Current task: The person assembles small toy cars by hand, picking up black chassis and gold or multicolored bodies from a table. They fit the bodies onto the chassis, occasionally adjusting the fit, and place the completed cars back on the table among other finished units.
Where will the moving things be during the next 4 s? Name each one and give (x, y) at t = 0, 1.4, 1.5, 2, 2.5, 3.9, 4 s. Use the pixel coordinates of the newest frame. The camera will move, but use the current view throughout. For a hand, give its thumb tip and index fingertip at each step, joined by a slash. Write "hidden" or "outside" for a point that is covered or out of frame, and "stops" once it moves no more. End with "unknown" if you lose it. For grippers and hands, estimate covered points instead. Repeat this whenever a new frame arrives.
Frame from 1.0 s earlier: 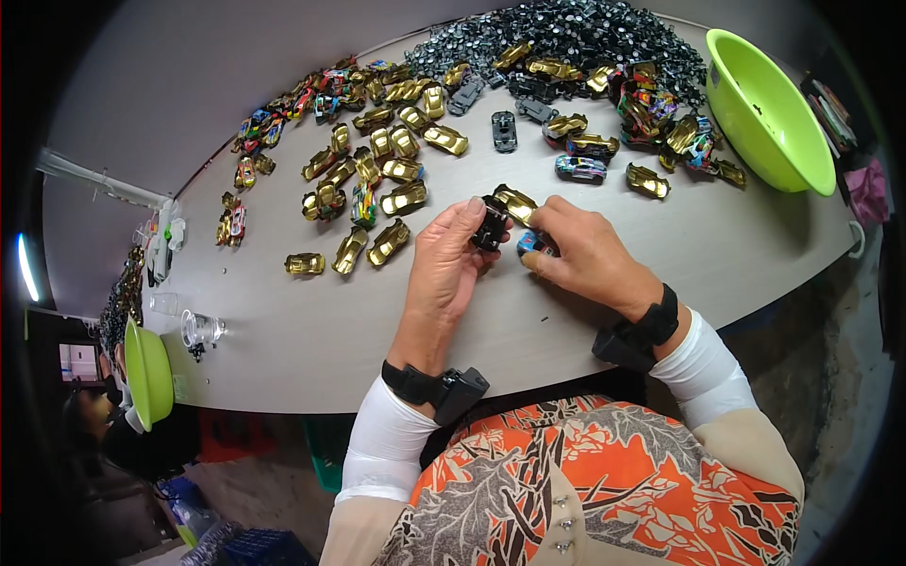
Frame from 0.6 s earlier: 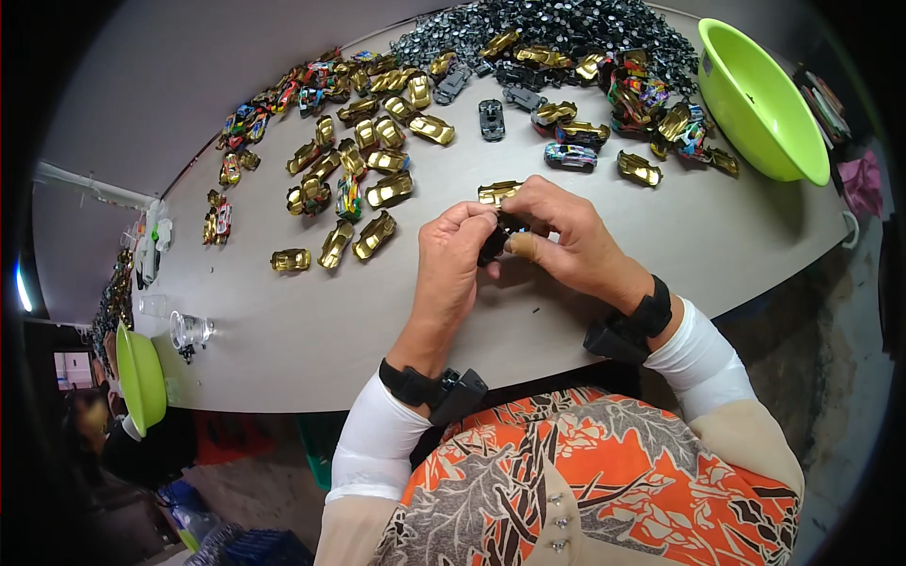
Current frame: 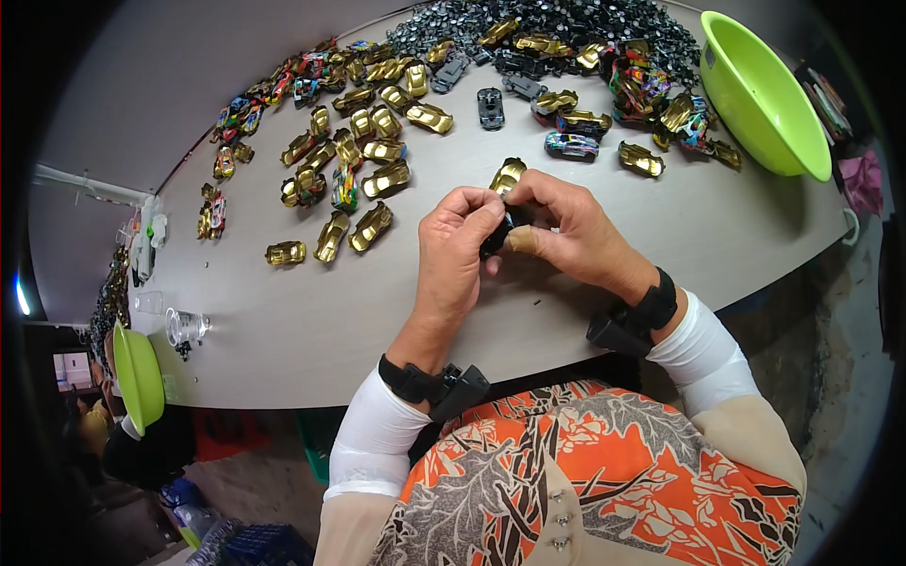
black toy car chassis: (497, 233) (503, 229) (503, 228) (501, 231) (499, 224) (484, 238) (473, 245)
left hand: (492, 204)/(499, 203) (490, 201)/(500, 198) (490, 200)/(500, 200) (486, 199)/(496, 205) (485, 201)/(499, 193) (459, 232)/(465, 212) (451, 240)/(455, 218)
right hand: (515, 241)/(514, 212) (523, 220)/(516, 200) (524, 221)/(517, 201) (520, 222)/(513, 205) (525, 208)/(512, 193) (524, 211)/(516, 207) (523, 211)/(514, 208)

